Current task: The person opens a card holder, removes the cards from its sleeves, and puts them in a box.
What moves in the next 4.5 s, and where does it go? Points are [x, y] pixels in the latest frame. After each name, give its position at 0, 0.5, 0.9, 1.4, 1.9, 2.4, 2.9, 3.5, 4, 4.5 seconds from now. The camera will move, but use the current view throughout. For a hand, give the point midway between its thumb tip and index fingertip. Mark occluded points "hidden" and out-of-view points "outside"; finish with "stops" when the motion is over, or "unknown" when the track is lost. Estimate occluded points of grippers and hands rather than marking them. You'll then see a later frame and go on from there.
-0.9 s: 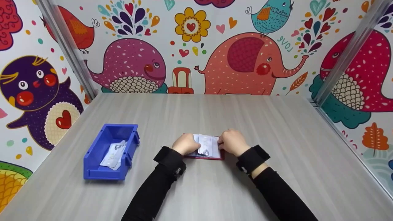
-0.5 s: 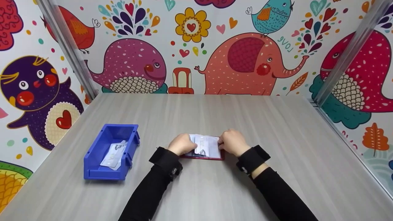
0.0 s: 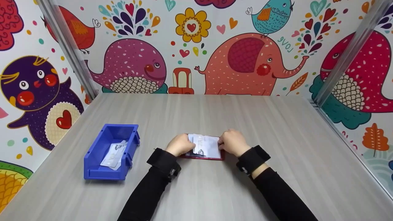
white printed card: [200, 144] [195, 141] [184, 133] [159, 127] [129, 125] [113, 128] [115, 151] stops
left hand: [190, 149] [184, 144] [171, 138] [147, 136] [121, 135] [105, 138] [102, 142] [102, 137] [106, 131] [128, 129]

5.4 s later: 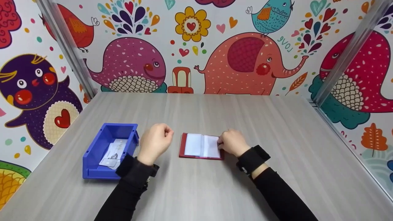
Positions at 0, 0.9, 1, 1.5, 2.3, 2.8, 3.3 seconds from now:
left hand: [171, 135] [186, 149] [186, 149] [186, 154] stops

